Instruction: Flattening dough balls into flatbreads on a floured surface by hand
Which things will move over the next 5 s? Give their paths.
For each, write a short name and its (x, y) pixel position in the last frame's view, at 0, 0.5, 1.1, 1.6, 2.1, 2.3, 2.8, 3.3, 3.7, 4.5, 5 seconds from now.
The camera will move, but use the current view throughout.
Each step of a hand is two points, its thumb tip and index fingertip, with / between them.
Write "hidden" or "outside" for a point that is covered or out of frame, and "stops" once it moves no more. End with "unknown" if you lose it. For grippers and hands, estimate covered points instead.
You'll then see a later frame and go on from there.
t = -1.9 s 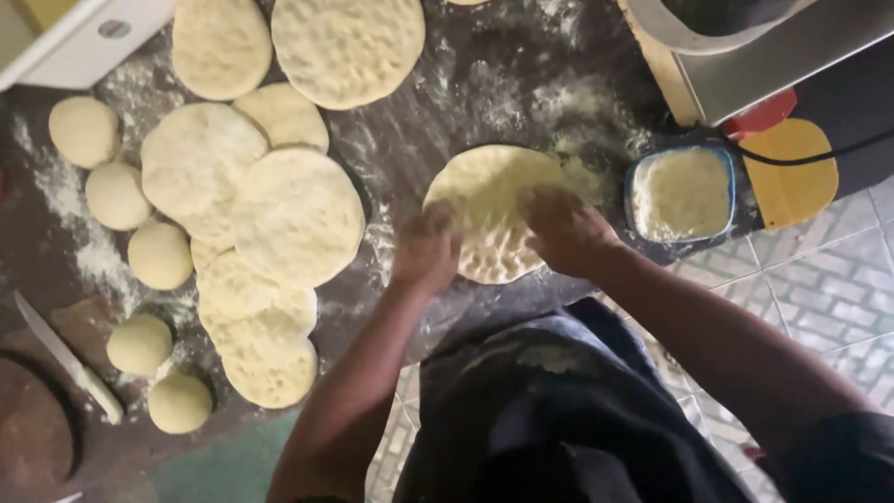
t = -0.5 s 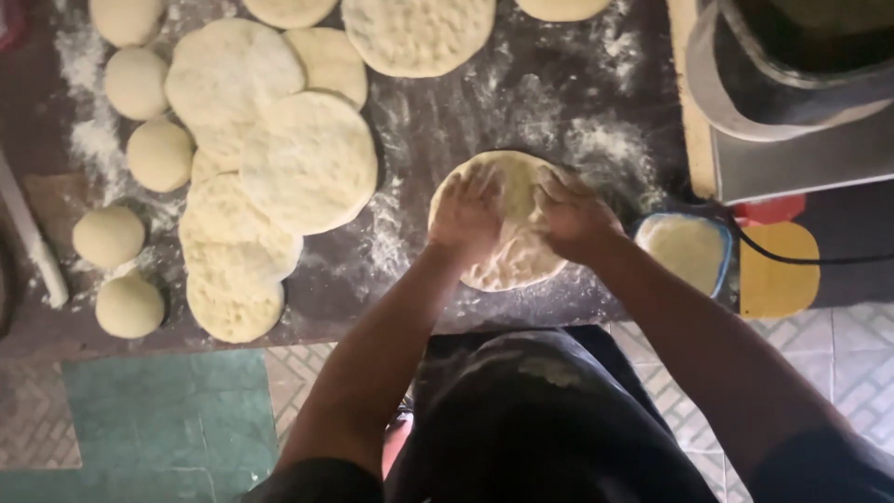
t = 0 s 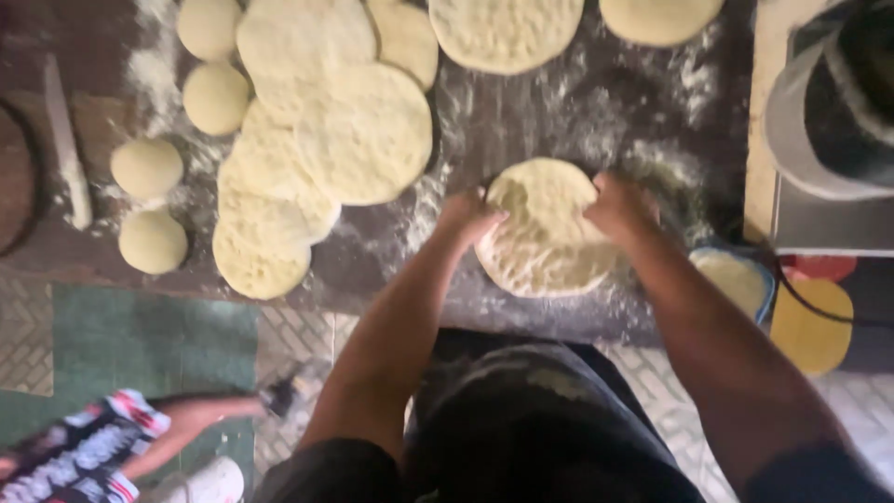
flattened dough round: (546, 228) (548, 236) (341, 180) (309, 115) stops
dimpled dough round: (659, 17) (659, 17) (659, 17) (659, 17) (659, 17) (659, 17) (634, 21) (552, 184) (532, 207) (538, 204) (543, 204)
left hand: (503, 213)/(489, 199) (499, 230)/(501, 210) (249, 206)/(260, 179) (230, 172)/(235, 161) (361, 95)/(352, 67) (511, 27)/(508, 15) (681, 72)/(688, 64) (539, 195)/(543, 194) (523, 220)/(533, 200) (534, 287)/(542, 255) (558, 200)/(588, 214)
right hand: (588, 208)/(595, 182) (575, 222)/(578, 194) (366, 177)/(354, 142) (371, 119)/(358, 112) (573, 187)/(614, 159) (571, 180)/(617, 151) (589, 178)/(626, 157) (612, 210)/(666, 175) (545, 237)/(561, 200) (682, 310)/(691, 306) (625, 243)/(621, 213)

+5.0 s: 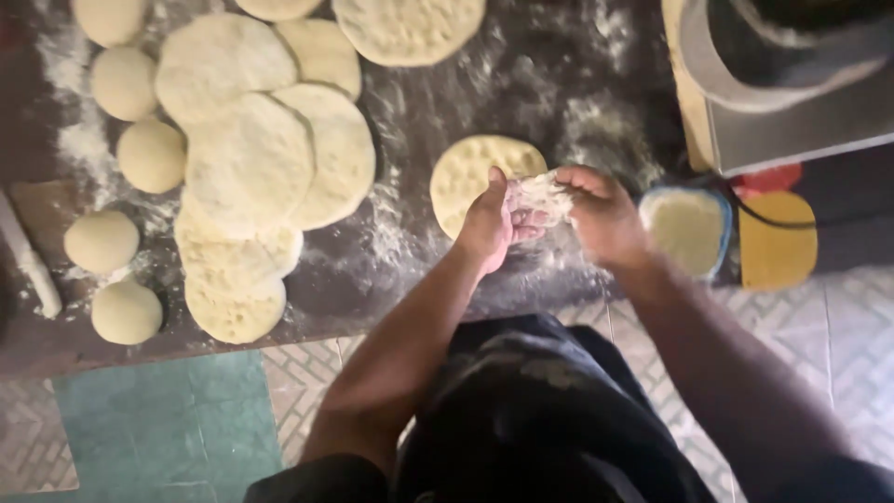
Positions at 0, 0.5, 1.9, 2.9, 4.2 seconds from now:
dimpled dough round: (485, 182) (473, 180) (475, 180) (473, 184) (473, 204)
left hand: (496, 174)/(530, 180) (467, 208)/(457, 200) (498, 268)/(495, 238) (478, 261)/(470, 218) (443, 241)/(441, 223)
right hand: (570, 198)/(559, 170) (506, 181)/(502, 165) (524, 260)/(501, 231) (527, 169)/(516, 127) (515, 220)/(507, 210)

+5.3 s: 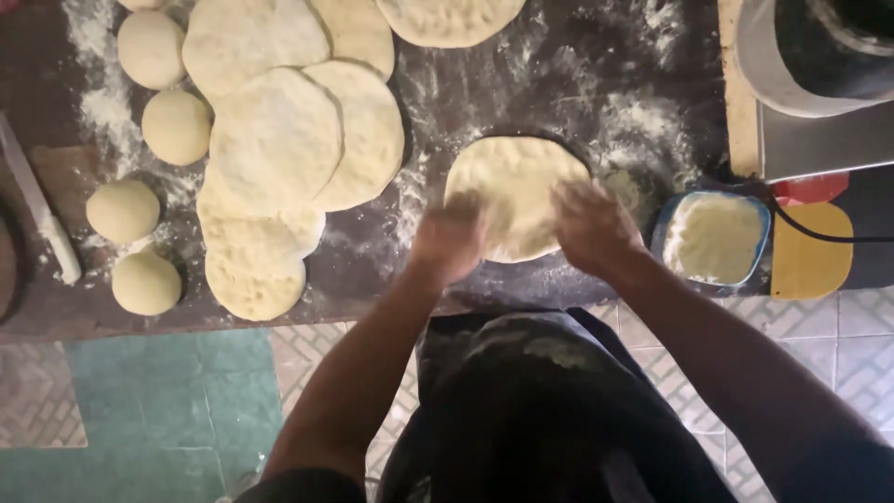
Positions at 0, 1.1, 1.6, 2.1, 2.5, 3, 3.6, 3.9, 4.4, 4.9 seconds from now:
left hand: (476, 234)/(479, 205) (548, 278)/(553, 249) (560, 196)/(561, 183) (506, 183)/(504, 157) (476, 214)/(473, 191) (489, 278)/(489, 258) (492, 240)/(490, 216) (516, 217)/(513, 196) (520, 185)/(526, 155) (481, 230)/(479, 204)
right hand: (555, 226)/(552, 205) (565, 268)/(559, 231) (567, 212)/(569, 173) (552, 192)/(556, 167) (560, 224)/(562, 197) (525, 288)/(523, 273) (549, 252)/(551, 212) (531, 231)/(544, 192) (533, 202)/(538, 155) (566, 246)/(568, 211)

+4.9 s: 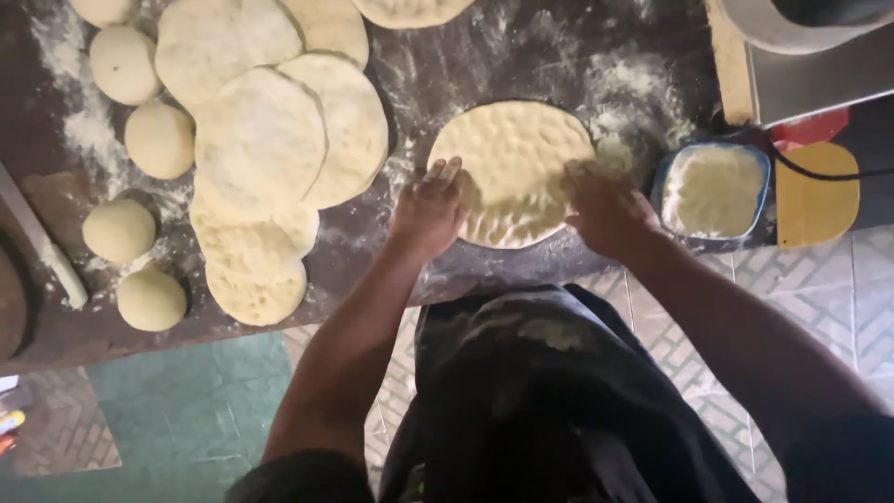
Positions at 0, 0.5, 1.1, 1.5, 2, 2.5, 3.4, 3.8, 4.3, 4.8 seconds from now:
dimpled dough round: (513, 173) (506, 169) (501, 172) (499, 173) (507, 164) (509, 170) (516, 166) (530, 160) stops
blue flour container: (714, 191) (714, 191) (714, 191) (714, 191) (714, 191) (714, 191) (671, 182) (377, 220) (306, 247) (388, 244)
dough ball: (119, 231) (119, 231) (119, 231) (119, 231) (119, 231) (119, 231) (119, 231) (119, 231) (118, 227) (80, 205)
left hand: (468, 210)/(463, 184) (497, 270)/(501, 221) (552, 258)/(567, 220) (571, 239)/(563, 219) (527, 274)/(535, 227) (498, 246)/(490, 243) (456, 267)/(457, 252) (198, 303)/(226, 273) (80, 230)/(99, 236) (50, 194)/(51, 185)
right hand: (557, 217)/(554, 181) (554, 261)/(541, 221) (569, 240)/(566, 193) (576, 218)/(565, 189) (575, 244)/(562, 209) (684, 229)/(692, 204) (700, 207)/(708, 213) (390, 224)/(409, 226) (307, 255)/(331, 258) (395, 264)/(421, 261)

